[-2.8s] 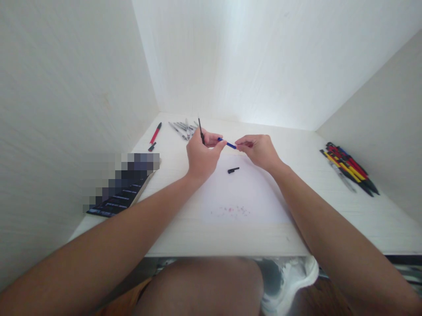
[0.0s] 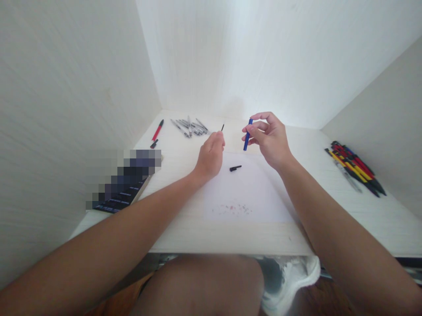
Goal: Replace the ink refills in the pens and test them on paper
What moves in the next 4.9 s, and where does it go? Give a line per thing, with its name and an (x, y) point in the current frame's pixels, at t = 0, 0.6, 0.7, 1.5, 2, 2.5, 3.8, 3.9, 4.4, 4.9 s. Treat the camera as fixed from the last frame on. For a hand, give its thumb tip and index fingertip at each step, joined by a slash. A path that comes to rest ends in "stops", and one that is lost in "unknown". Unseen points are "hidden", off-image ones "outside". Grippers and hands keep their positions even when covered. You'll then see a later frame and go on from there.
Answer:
blue pen barrel: (248, 134) (248, 130) (246, 133) (249, 135) (240, 142) stops
black pen grip tip with ink refill: (220, 133) (223, 142) (221, 142) (221, 142) (222, 143) (223, 139) (226, 139) stops
left hand: (223, 132)/(222, 148) (222, 143)/(229, 137) (222, 143)/(228, 136) (223, 144)/(228, 139) (229, 146)/(225, 142) (222, 133)/(225, 136) (222, 134)/(230, 138) (222, 133)/(230, 137) (224, 133)/(220, 136) (227, 132)/(223, 133)
right hand: (246, 125)/(247, 117) (244, 133)/(241, 130) (243, 135)/(239, 133) (244, 136)/(238, 136) (238, 142)/(231, 144) (236, 142)/(228, 144) (238, 140)/(231, 143) (238, 141)/(230, 144) (240, 142)/(232, 145) (234, 145)/(238, 145)

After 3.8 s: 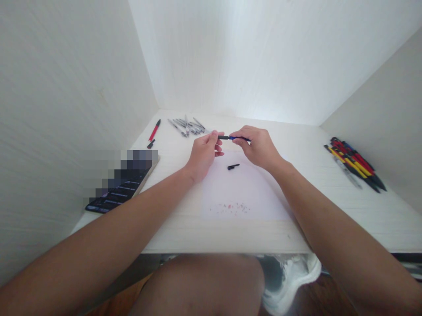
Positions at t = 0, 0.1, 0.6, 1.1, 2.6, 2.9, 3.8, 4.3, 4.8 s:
blue pen barrel: (240, 139) (240, 140) (239, 140) (239, 141) (241, 152) (241, 148) (239, 148) (240, 154) (238, 148)
left hand: (218, 133)/(227, 137) (219, 131)/(227, 136) (220, 131)/(216, 135) (223, 130)/(220, 132) unknown
right hand: (235, 139)/(228, 141) (235, 140)/(227, 143) (237, 140)/(229, 143) (231, 143)/(236, 143) (228, 142)/(233, 155) (227, 145)/(236, 152) (229, 142)/(233, 154) (227, 148)/(235, 156) (226, 147)/(234, 153)

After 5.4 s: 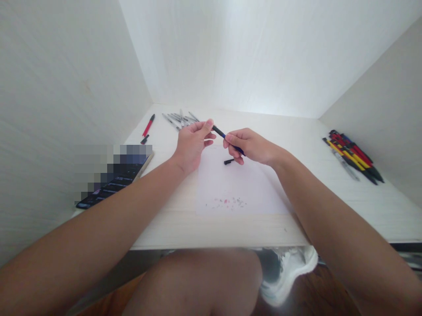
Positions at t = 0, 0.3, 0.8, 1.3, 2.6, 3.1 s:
blue pen barrel: (235, 147) (246, 132) (247, 124) (246, 125) (234, 135) (231, 136)
black pen grip tip with ink refill: (218, 131) (239, 105) (254, 112) (263, 108) (250, 114) (243, 118)
black pen clicker cap with clip: (229, 162) (229, 162) (230, 161) (233, 147) (227, 146) (226, 144)
left hand: (216, 118)/(212, 127) (231, 147)/(226, 142) (229, 162)/(233, 161) (230, 145)/(230, 145) (233, 151)/(230, 143) (226, 149)/(226, 138)
right hand: (221, 138)/(228, 151) (237, 114)/(239, 127) (246, 111)/(249, 121) (242, 114)/(249, 123) (228, 127)/(234, 137) (224, 135)/(230, 145)

